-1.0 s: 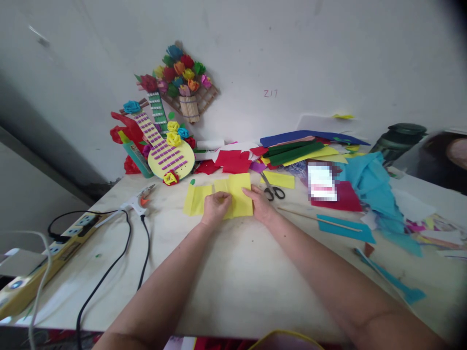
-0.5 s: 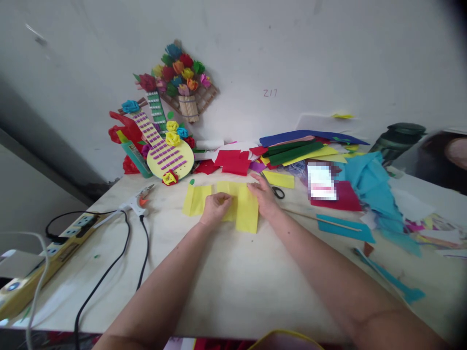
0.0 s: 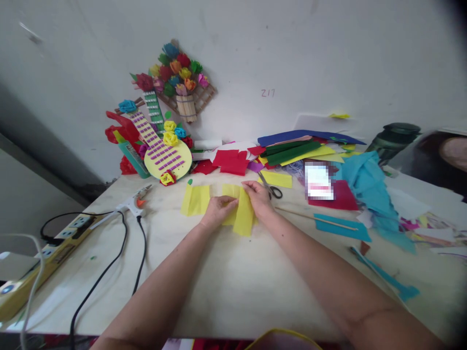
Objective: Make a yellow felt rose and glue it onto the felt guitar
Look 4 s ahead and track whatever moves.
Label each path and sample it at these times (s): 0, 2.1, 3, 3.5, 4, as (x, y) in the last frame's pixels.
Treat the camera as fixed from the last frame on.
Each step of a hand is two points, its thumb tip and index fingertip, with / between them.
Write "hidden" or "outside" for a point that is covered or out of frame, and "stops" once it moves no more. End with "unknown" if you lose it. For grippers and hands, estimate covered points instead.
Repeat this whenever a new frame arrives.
yellow felt sheet: (239, 206) (234, 195) (232, 196) (236, 198) (237, 196)
left hand: (238, 201)/(238, 205) (233, 204)/(231, 208) (225, 192)/(224, 200) (229, 196)/(227, 203) (226, 197)/(228, 190)
right hand: (245, 185)/(243, 185) (238, 189)/(242, 197) (252, 183)/(253, 187) (251, 182)/(252, 185) (251, 183)/(252, 184)

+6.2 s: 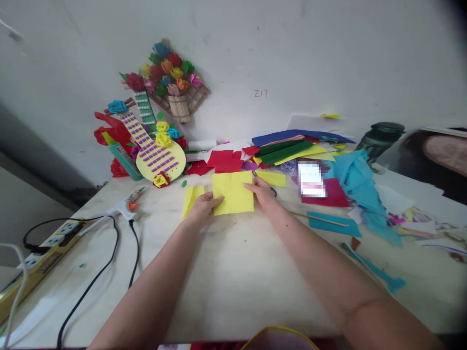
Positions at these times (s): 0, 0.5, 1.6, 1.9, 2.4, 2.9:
yellow felt sheet: (233, 193) (234, 193) (229, 190) (241, 200) (241, 219) (228, 198)
left hand: (225, 199)/(226, 195) (225, 200)/(226, 196) (216, 191)/(216, 189) (209, 188)/(227, 191) (233, 207)/(241, 203) (223, 192)/(223, 192)
right hand: (245, 184)/(253, 186) (246, 181)/(245, 185) (242, 187)/(245, 188) (253, 183)/(250, 185) (243, 195)/(241, 200) (251, 175)/(235, 184)

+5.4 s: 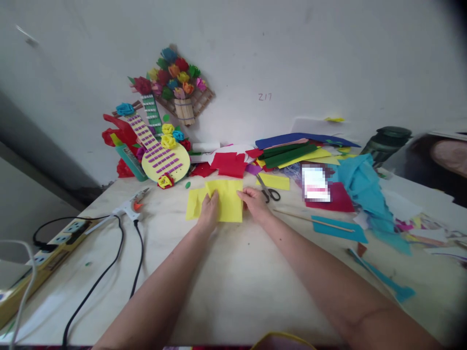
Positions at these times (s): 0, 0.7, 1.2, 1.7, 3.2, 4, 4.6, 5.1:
left hand: (218, 191)/(218, 193) (231, 196)/(230, 198) unknown
right hand: (238, 192)/(243, 199) (236, 192)/(241, 198) (234, 195)/(236, 201) (233, 196)/(233, 199) (239, 192)/(241, 194) (247, 190)/(247, 178) (245, 187)/(245, 191) (245, 188)/(248, 192)

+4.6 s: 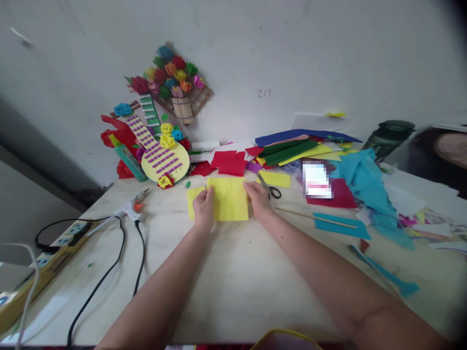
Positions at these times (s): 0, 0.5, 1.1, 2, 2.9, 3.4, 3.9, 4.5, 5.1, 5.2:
left hand: (212, 188)/(212, 198) (216, 189)/(217, 193) (217, 190)/(209, 195) (219, 190)/(212, 194) (223, 193)/(218, 200) (231, 200)/(228, 203) (225, 193)/(222, 204) (217, 190)/(214, 199) (210, 188)/(212, 193) (210, 187)/(212, 193)

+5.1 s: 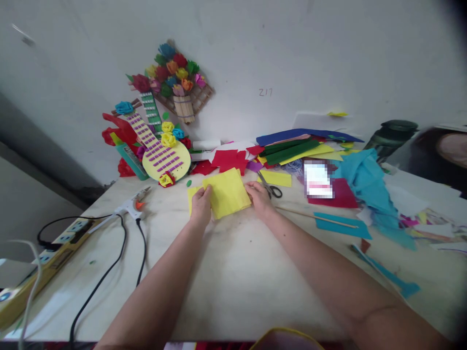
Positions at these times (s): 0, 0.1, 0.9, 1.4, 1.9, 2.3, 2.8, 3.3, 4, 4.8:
left hand: (212, 187)/(213, 191) (212, 186)/(213, 191) (225, 192)/(225, 189) (223, 192)/(223, 188) (217, 190)/(221, 187) (220, 196)/(220, 188) (220, 197)/(220, 187) (220, 200)/(222, 186) (218, 189)/(217, 189) (207, 183)/(217, 185)
right hand: (245, 186)/(245, 186) (244, 186)/(244, 188) (247, 187)/(250, 191) (244, 191)/(248, 194) (242, 193)/(246, 196) (240, 192)/(244, 195) (241, 190)/(242, 190) unknown

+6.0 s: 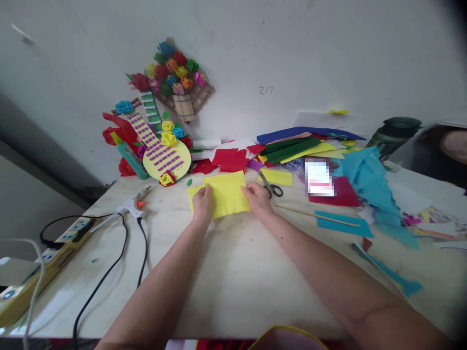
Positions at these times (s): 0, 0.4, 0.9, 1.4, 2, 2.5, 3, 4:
yellow felt sheet: (227, 193) (230, 192) (230, 194) (242, 185) (243, 185) (243, 187) (243, 188) (239, 191)
creased yellow felt sheet: hidden hidden hidden (208, 186) (194, 190) (204, 184) (199, 199) (181, 194)
left hand: (210, 185)/(214, 192) (209, 184)/(212, 193) (211, 184)/(212, 196) (189, 179)/(196, 186) (180, 185)/(184, 192) (188, 180)/(193, 181) (197, 198)/(186, 199) (215, 184)/(209, 179)
right hand: (243, 187)/(246, 193) (245, 185)/(246, 182) (244, 186)/(244, 189) (255, 181)/(259, 189) (257, 181)/(260, 188) (256, 182)/(257, 188) (255, 183)/(258, 190) (251, 183)/(252, 189)

